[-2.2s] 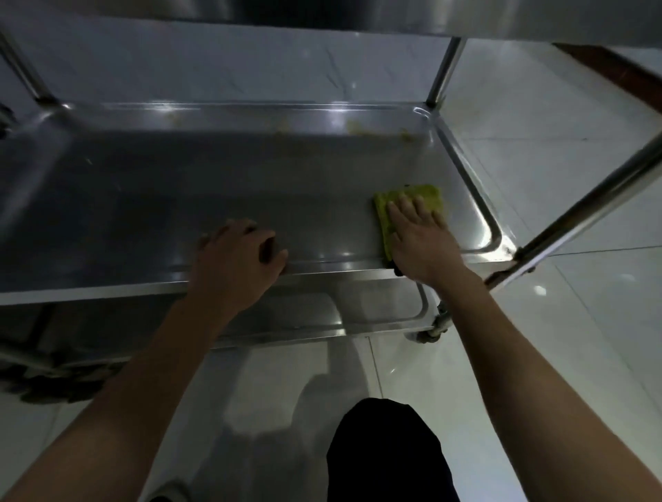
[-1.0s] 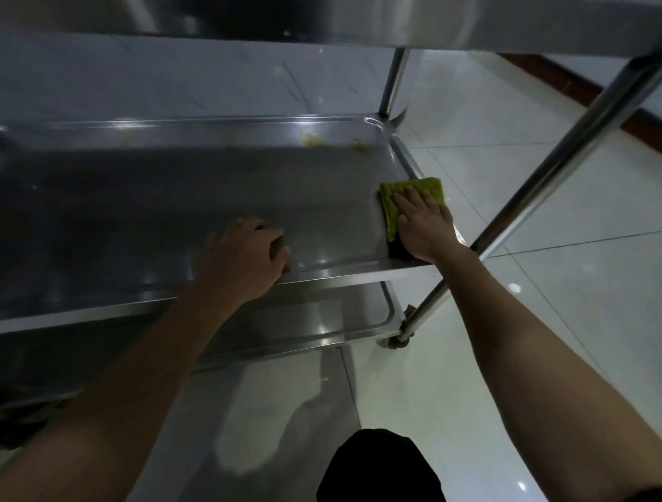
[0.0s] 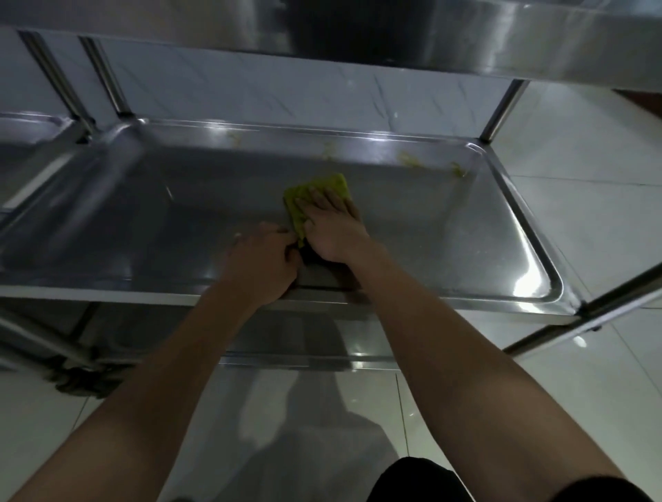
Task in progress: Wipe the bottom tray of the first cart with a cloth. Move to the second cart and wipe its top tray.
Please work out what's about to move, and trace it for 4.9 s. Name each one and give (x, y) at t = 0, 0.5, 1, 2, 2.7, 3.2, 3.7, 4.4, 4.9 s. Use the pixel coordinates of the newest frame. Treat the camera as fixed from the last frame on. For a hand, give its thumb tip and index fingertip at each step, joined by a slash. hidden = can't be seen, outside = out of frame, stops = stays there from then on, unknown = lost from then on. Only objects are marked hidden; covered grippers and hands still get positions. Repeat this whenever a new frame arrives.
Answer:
yellow-green cleaning cloth: (319, 205) (473, 221) (509, 226) (435, 231) (493, 281) (349, 272) (494, 286) (536, 286) (611, 316)
left hand: (293, 249)/(294, 247) (388, 250)/(377, 242) (383, 252)/(379, 236) (336, 262)/(322, 262) (374, 300)/(371, 293) (292, 309)/(294, 273) (381, 317)/(399, 285) (412, 302)/(422, 298) (494, 328)/(492, 311)
right hand: (307, 219)/(298, 196) (464, 226)/(457, 203) (489, 232)/(485, 211) (424, 239)/(416, 214) (476, 292)/(468, 262) (325, 308)/(328, 271) (487, 299)/(479, 274) (515, 324)/(517, 292) (632, 377)/(612, 319)

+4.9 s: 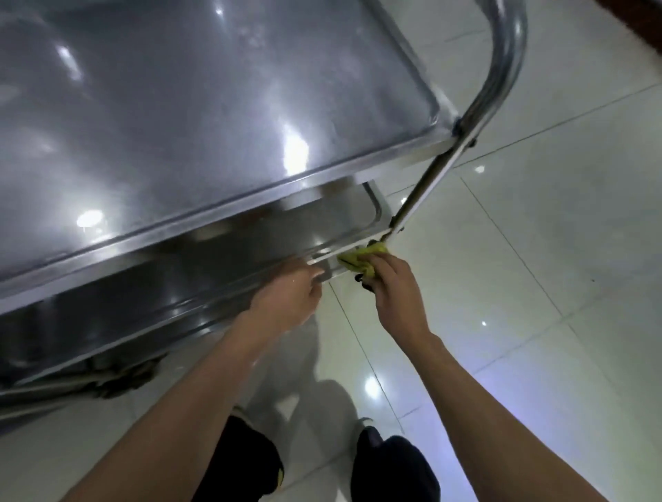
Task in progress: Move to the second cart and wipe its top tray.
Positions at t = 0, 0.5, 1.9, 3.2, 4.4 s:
yellow-green cleaning cloth: (364, 259) (628, 320) outside outside outside
left hand: (318, 285)/(322, 271) (532, 298)/(511, 295) outside outside outside
right hand: (373, 283)/(364, 261) (659, 346)/(636, 314) outside outside outside

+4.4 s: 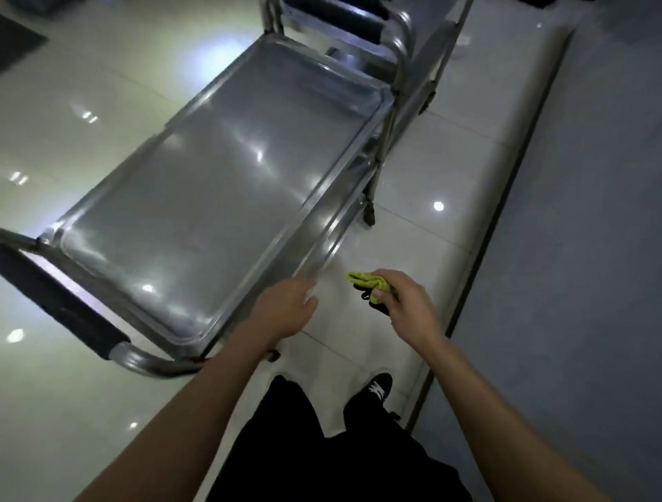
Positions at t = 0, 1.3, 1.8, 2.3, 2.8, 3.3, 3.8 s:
yellow-green cleaning cloth: (372, 286) (327, 264) (298, 276) (279, 272) (277, 281) (280, 283) (271, 298)
left hand: (315, 296)/(313, 281) (309, 305)/(297, 300) (281, 320)/(271, 311) (284, 311)/(274, 302) (292, 309)/(277, 305) (274, 326)/(266, 324) (265, 344)/(255, 341)
right hand: (378, 290)/(368, 279) (336, 263)/(323, 260) (304, 275)/(294, 272) (283, 272)/(275, 266) (279, 285)/(271, 276) (283, 293)/(269, 288) (273, 313)/(260, 308)

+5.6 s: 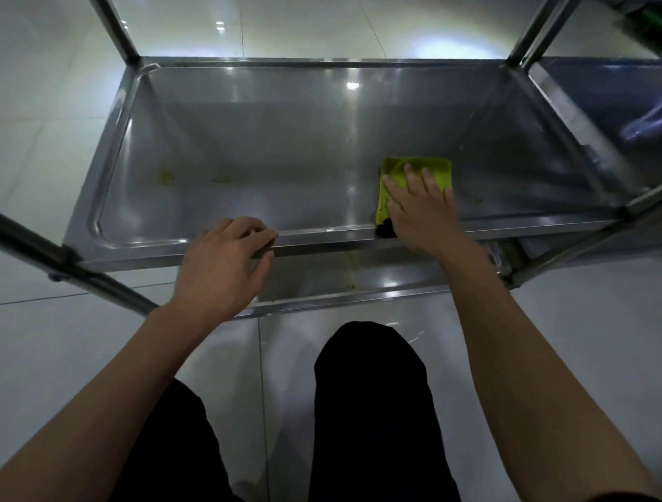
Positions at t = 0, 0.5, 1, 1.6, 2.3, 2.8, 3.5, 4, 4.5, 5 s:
yellow-green cleaning cloth: (415, 190) (271, 187) (170, 181) (266, 179) (400, 172) (254, 163) (112, 173) (288, 165) (390, 177) (384, 186)
left hand: (267, 252)/(271, 234) (156, 243)/(156, 240) (134, 250)/(143, 244) (210, 221)/(212, 214) (231, 217)/(242, 215) (132, 229)/(133, 229) (116, 247)/(105, 257) (250, 223)/(245, 209) (291, 230)/(281, 221) (293, 226)/(287, 215)
right hand: (393, 200)/(386, 174) (241, 202)/(238, 173) (144, 204)/(133, 175) (247, 187)/(239, 164) (377, 175)/(381, 151) (232, 176)/(228, 150) (86, 188)/(75, 164) (270, 180)/(265, 153) (372, 189)/(365, 161) (368, 201)/(360, 174)

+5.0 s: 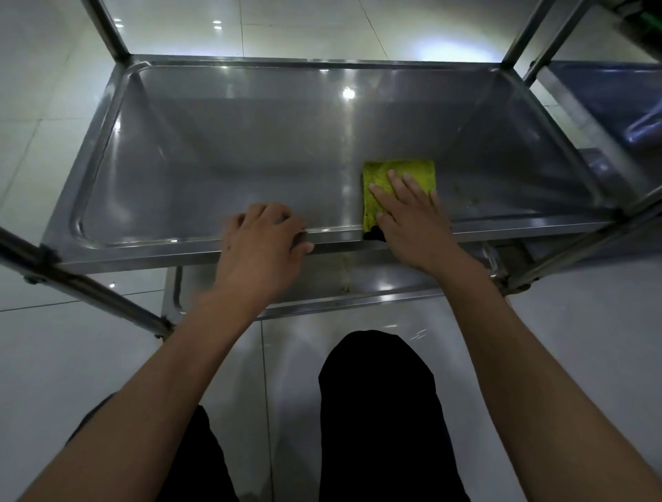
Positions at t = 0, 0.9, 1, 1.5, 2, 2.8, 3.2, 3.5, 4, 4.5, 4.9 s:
yellow-green cleaning cloth: (399, 195) (395, 191) (394, 191) (399, 190) (543, 178) (428, 172) (351, 173) (435, 168) (558, 159) (462, 151) (392, 140)
left hand: (308, 237)/(300, 225) (331, 243)/(331, 233) (329, 243)/(329, 236) (378, 222)/(368, 220) (481, 209)/(457, 221) (360, 209)/(355, 208) (332, 213)/(328, 212) (413, 195)/(404, 195) (466, 193)/(446, 191) (427, 184)/(412, 158) (381, 180)/(373, 182)
right hand: (383, 210)/(374, 181) (376, 204)/(370, 179) (375, 206)/(372, 179) (387, 203)/(377, 179) (535, 186)/(524, 163) (409, 183)/(400, 157) (341, 186)/(329, 161) (424, 177)/(414, 152) (543, 164)/(532, 143) (444, 160)/(436, 137) (378, 155)/(367, 134)

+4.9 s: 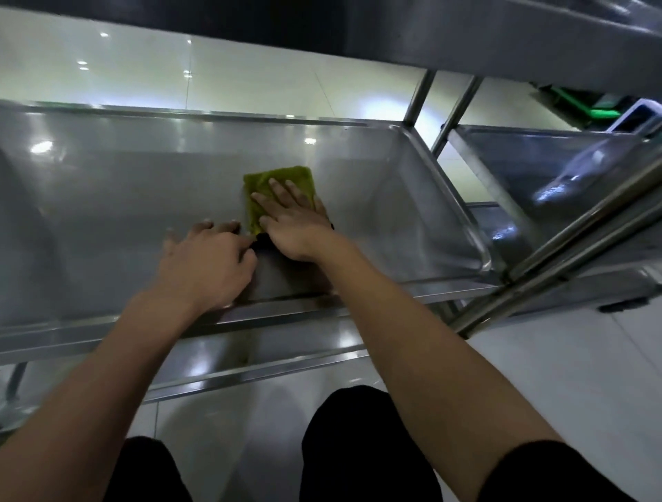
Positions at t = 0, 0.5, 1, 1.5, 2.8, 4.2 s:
yellow-green cleaning cloth: (281, 199) (405, 193) (452, 231) (422, 254) (186, 301) (156, 325)
left hand: (251, 247)/(251, 246) (363, 261)/(334, 256) (366, 307)/(336, 247) (354, 292)/(325, 242) (66, 362)/(85, 338) (52, 384)/(66, 364)
right hand: (263, 215)/(255, 192) (391, 200)/(385, 183) (433, 240)/(428, 215) (402, 264)/(401, 240) (153, 347)/(157, 308) (137, 336)/(149, 309)

